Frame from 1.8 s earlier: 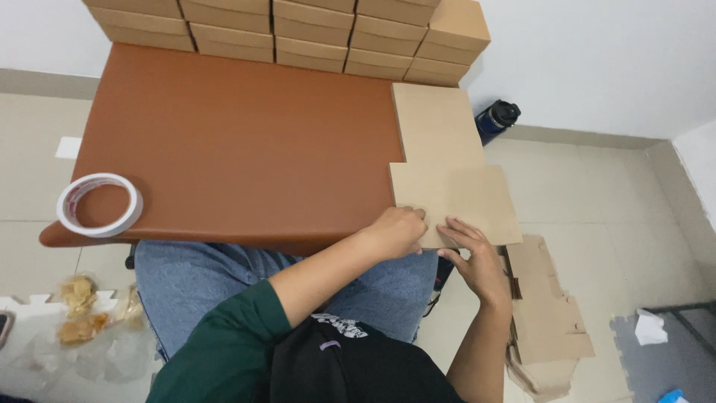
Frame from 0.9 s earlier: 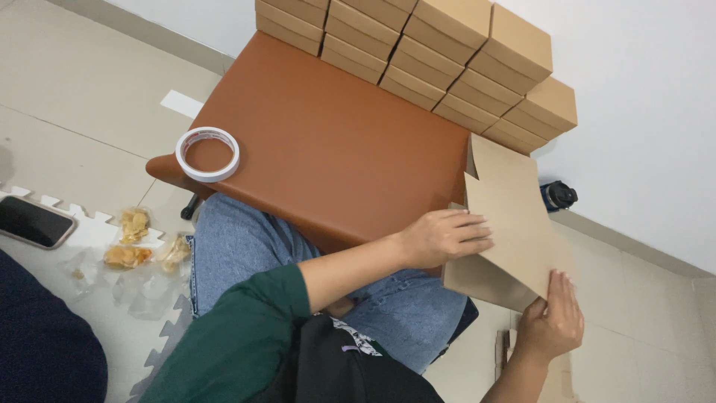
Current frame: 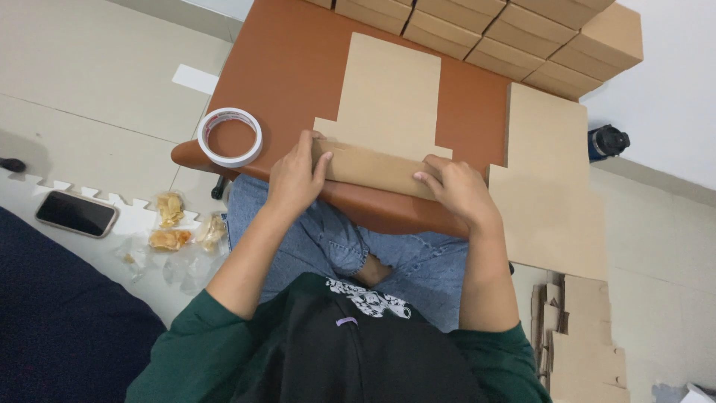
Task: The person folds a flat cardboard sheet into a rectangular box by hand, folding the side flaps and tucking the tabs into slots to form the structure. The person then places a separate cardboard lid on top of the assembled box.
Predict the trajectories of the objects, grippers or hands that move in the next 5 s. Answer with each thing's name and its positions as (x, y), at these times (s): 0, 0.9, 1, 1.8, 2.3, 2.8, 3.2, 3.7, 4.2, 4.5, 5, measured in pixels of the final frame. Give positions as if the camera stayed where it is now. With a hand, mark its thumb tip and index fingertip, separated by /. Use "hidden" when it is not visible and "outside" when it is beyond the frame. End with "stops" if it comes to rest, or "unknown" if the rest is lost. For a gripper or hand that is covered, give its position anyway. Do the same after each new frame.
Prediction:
brown die-cut cardboard box sheet: (387, 121) (388, 120) (386, 118) (385, 149) (392, 139) (388, 135) (390, 138) (387, 137) (374, 154) stops
left hand: (328, 156)/(321, 140) (324, 161)/(341, 143) (324, 164)/(340, 148) (308, 195)/(331, 186) (339, 127)/(315, 129) (352, 139)/(356, 114) (331, 106)/(315, 77) (370, 173)/(375, 143) (387, 171)/(386, 135) (396, 142)/(408, 128) (410, 120)/(415, 122)
right hand: (421, 176)/(426, 178) (312, 202)/(319, 174) (328, 201)/(328, 174) (435, 226)/(419, 201) (449, 162)/(479, 141) (410, 162)/(420, 136) (315, 156)/(323, 110) (417, 164)/(428, 139) (425, 167)/(449, 152) (421, 166)/(438, 154) (428, 160)/(429, 147)

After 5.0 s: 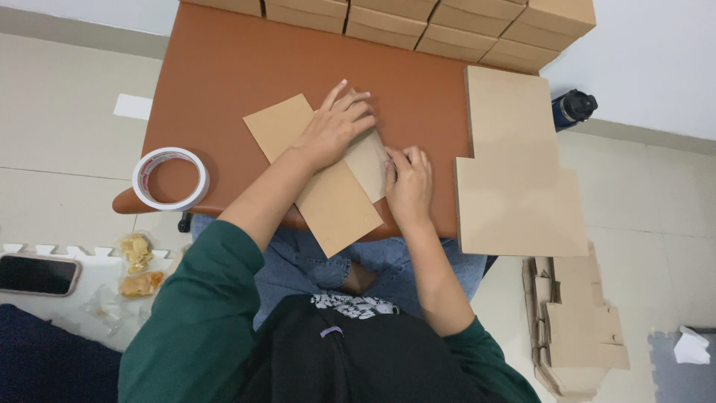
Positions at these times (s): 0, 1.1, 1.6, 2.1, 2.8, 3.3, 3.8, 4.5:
brown die-cut cardboard box sheet: (331, 170) (332, 166) (330, 168) (330, 163) (354, 159) (330, 176) stops
left hand: (362, 125)/(369, 126) (333, 119)/(327, 110) (330, 125)/(328, 109) (319, 175)/(335, 153) (288, 191)/(308, 193) (325, 160)/(311, 122) (341, 174)/(337, 144) (338, 173)/(332, 142)
right hand: (388, 165)/(386, 151) (340, 118)/(339, 102) (392, 203)/(389, 184) (392, 167)/(395, 165) (398, 170)/(413, 148) (401, 195)/(366, 166) (365, 171)/(359, 148) (390, 220)/(387, 194)

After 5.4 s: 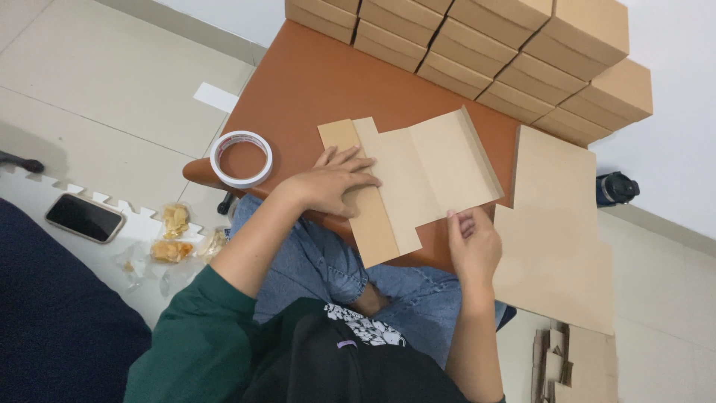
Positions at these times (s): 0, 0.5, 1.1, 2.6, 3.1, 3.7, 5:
brown die-cut cardboard box sheet: (403, 181) (413, 159) (396, 162) (391, 165) (411, 173) stops
left hand: (353, 217)/(376, 187) (382, 198)/(380, 199) (355, 234)/(363, 218) (354, 237)/(358, 233) (324, 232)/(331, 232) (361, 245)/(334, 216) (400, 227)/(421, 209)
right hand: (449, 214)/(455, 224) (430, 235)/(425, 224) (398, 260)/(386, 252) (367, 245)/(363, 225) (434, 260)/(424, 243) (398, 258)/(401, 232) (433, 236)/(477, 220)

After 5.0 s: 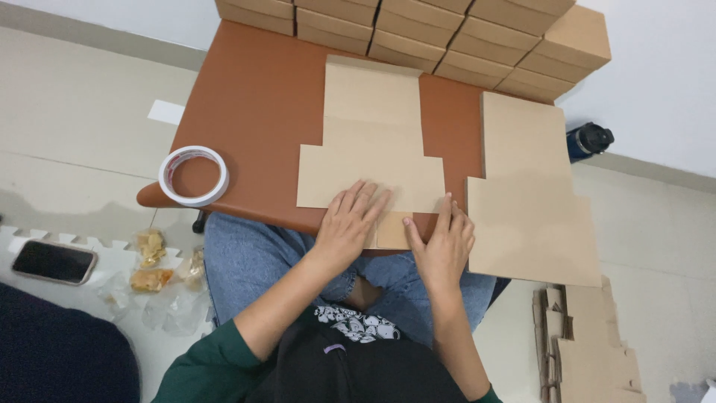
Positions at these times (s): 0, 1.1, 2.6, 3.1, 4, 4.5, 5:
brown die-cut cardboard box sheet: (373, 154) (374, 152) (375, 150) (378, 149) (372, 182) stops
left hand: (369, 217)/(388, 196) (395, 220)/(395, 185) (341, 204)/(343, 165) (357, 198)/(358, 163) (372, 201)/(380, 181) (377, 204)/(381, 180) (377, 205)/(330, 153)
right hand: (405, 220)/(448, 197) (406, 215)/(398, 180) (355, 223)/(376, 182) (357, 224)/(370, 185) (397, 190)/(423, 174) (398, 191)/(394, 170) (392, 186)/(393, 166)

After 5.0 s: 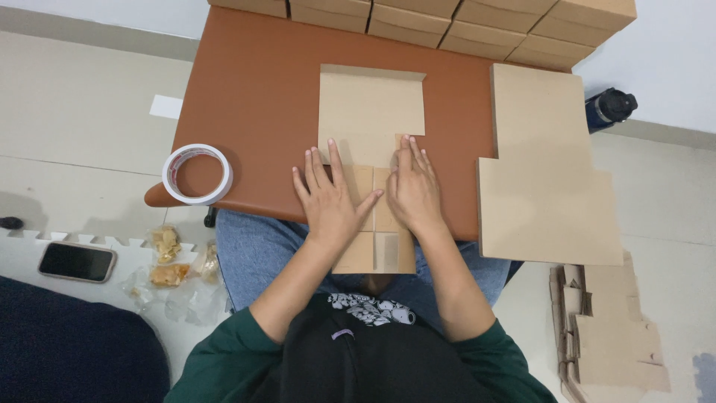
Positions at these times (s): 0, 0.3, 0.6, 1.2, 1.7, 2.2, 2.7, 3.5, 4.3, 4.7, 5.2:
left hand: (382, 194)/(331, 143) (383, 194)/(350, 145) (386, 192)/(349, 140) (339, 146)/(356, 117) (390, 105)/(398, 80) (388, 105)/(403, 83) (390, 105)/(403, 83) (394, 91)/(404, 70) (394, 84)/(387, 86) (386, 79)/(390, 78) (388, 87)/(388, 79)
right hand: (398, 173)/(398, 151) (386, 169)/(389, 147) (390, 168)/(394, 148) (403, 137)/(427, 121) (402, 139)/(425, 118) (398, 125)/(422, 107) (398, 125)/(421, 105) (400, 126)/(394, 102) (398, 115)/(393, 106) (404, 108)/(399, 80) (391, 131)/(393, 116)

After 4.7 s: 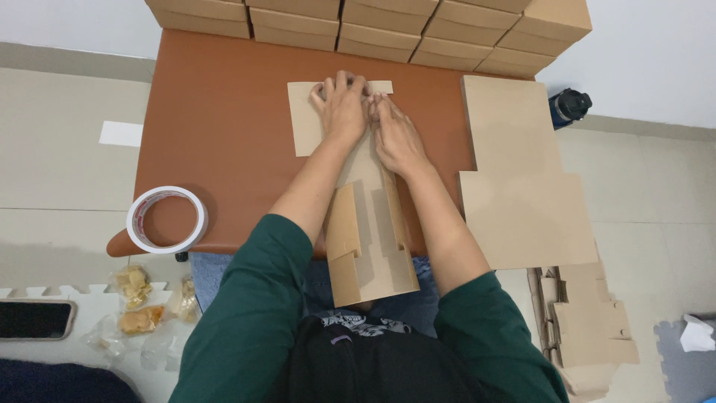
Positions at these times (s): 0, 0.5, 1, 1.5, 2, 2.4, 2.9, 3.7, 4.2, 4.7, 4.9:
brown die-cut cardboard box sheet: (361, 182) (356, 184) (361, 190) (357, 184) (359, 184) (355, 183) (353, 179) (357, 180) (337, 174) (350, 164) (340, 158)
left hand: (363, 96)/(366, 95) (365, 104)/(364, 96) (319, 171)/(287, 146) (322, 166)/(296, 136) (328, 169)/(327, 140) (327, 119)/(324, 118) (318, 103)/(293, 80) (309, 106)/(321, 93) (249, 114)/(242, 88) (257, 151)/(251, 115) (386, 214)/(391, 185)
right hand: (384, 125)/(376, 97) (374, 152)/(375, 136) (357, 163)/(358, 132) (342, 161)/(333, 139) (347, 149)/(338, 123) (385, 114)/(375, 98) (379, 102)/(397, 86) (388, 100)/(372, 86) (416, 243)/(425, 192) (429, 237)/(438, 239) (429, 236)/(436, 240)

